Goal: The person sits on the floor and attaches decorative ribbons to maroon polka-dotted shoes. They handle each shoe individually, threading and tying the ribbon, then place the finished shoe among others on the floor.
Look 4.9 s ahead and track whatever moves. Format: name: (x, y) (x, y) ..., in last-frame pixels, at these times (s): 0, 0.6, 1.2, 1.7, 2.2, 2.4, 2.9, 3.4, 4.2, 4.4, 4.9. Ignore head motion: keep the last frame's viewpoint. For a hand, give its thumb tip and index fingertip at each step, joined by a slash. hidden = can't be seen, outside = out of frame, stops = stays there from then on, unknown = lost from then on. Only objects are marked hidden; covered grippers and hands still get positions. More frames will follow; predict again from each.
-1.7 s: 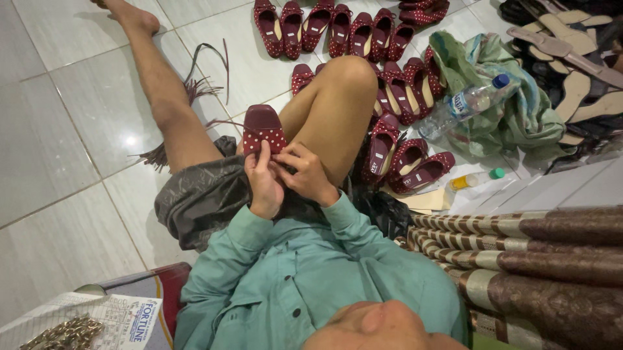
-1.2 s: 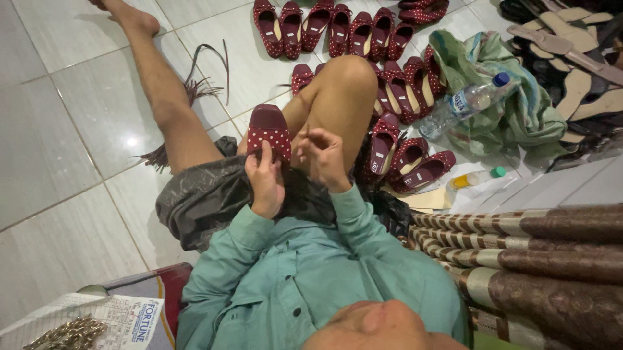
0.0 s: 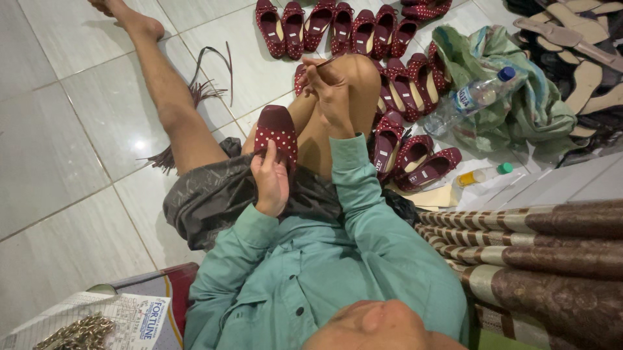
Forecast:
maroon polka-dot shoe: (276, 142) (276, 143) (260, 138) (255, 138) (257, 132) (259, 129) (260, 124) (255, 130) stops
thin maroon ribbon: (313, 66) (314, 69) (298, 99) (286, 111) (283, 107) (286, 104) (280, 103) (266, 102) (265, 97) stops
left hand: (269, 143)/(272, 132) (269, 144)/(273, 134) (277, 152)/(279, 146) (274, 149)/(264, 138) (277, 147)/(266, 132) (277, 145)/(271, 128) (260, 137)/(266, 131) (260, 139)/(267, 132) (258, 136)/(263, 128) (259, 138)/(258, 129) (256, 137)/(266, 126)
right hand: (310, 70)/(304, 61) (299, 79)/(306, 75) (281, 122)/(282, 115) (265, 132)/(268, 129) (266, 132)/(267, 128) (265, 129)/(268, 121) (266, 125)/(273, 116) (263, 130)/(268, 121) (265, 130)/(268, 121) (266, 129)/(268, 121) (264, 138)/(265, 126)

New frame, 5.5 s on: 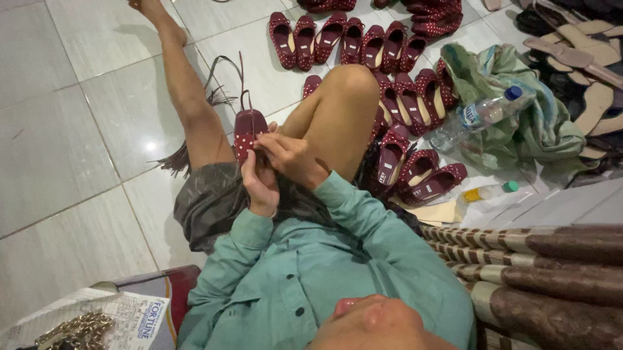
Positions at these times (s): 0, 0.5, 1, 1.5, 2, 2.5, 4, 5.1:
maroon polka-dot shoe: (248, 139) (250, 148) (270, 168) (271, 168) (270, 170) (266, 172) (261, 171) (276, 167)
thin maroon ribbon: (250, 107) (262, 96) (274, 107) (274, 101) (277, 104) (270, 122) (306, 169) (318, 149)
left hand: (250, 152)/(264, 134) (282, 198)/(270, 164) (265, 164)/(266, 151) (268, 156)/(264, 150) (262, 152)/(268, 147) (265, 159)/(264, 155) (256, 141)/(251, 140) (268, 147)/(271, 140)
right hand: (260, 146)/(261, 138) (265, 147)/(267, 140) (273, 156)/(276, 149) (286, 133)/(284, 128) (280, 116)/(283, 129) (269, 109)/(265, 106) (367, 194)/(347, 190) (343, 176)/(340, 156)

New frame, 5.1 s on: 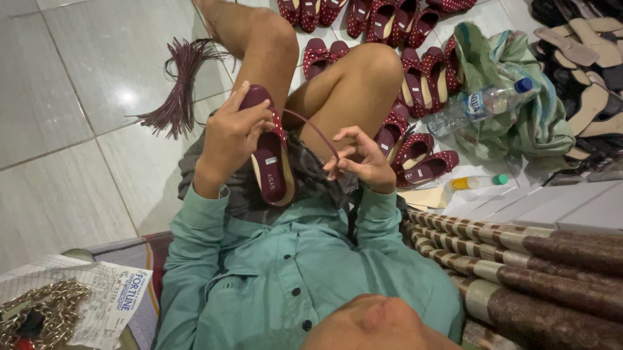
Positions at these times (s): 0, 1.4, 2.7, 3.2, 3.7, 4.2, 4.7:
maroon polka-dot shoe: (270, 146) (255, 142) (257, 147) stops
thin maroon ribbon: (316, 130) (254, 118) (258, 122) (266, 119) (267, 117) (294, 124) (304, 126)
left hand: (263, 122)/(267, 115) (252, 115)/(250, 111) (253, 117)/(250, 113) (256, 120)/(253, 113) (254, 119)/(248, 112) (253, 112)/(243, 98) (252, 111)/(240, 98)
right hand: (340, 162)/(338, 139) (251, 142)/(247, 137) (251, 143)/(253, 138) (263, 132)/(262, 127) (270, 124)/(271, 117) (318, 123)/(315, 117) (335, 125)/(333, 121)

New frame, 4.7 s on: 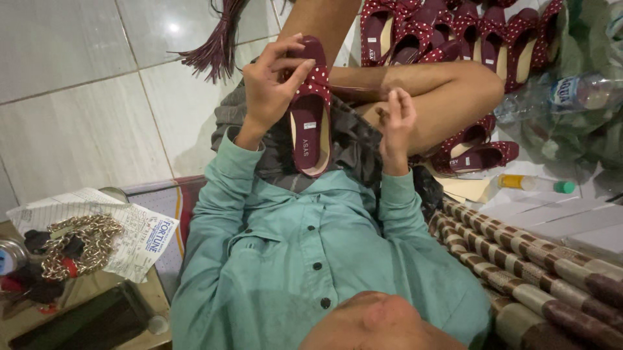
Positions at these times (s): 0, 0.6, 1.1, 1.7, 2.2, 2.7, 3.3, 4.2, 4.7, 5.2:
thin maroon ribbon: (358, 89) (342, 78) hidden hidden hidden hidden (326, 95) (325, 83) (329, 90) (315, 78)
left hand: (309, 64)/(298, 47) (312, 63)/(301, 49) (315, 61)/(308, 51) (318, 62)/(310, 57) (319, 62)/(310, 55) (319, 62)/(312, 54) (304, 66)/(296, 57) stops
right hand: (395, 94)/(392, 88) (321, 88)/(329, 79) (273, 122)/(277, 116) (290, 147)/(291, 141) (281, 138)/(282, 135) (280, 132)/(279, 129) (330, 104)/(323, 106) (339, 89)/(330, 84) (323, 101)/(329, 83) (316, 83)/(318, 78)

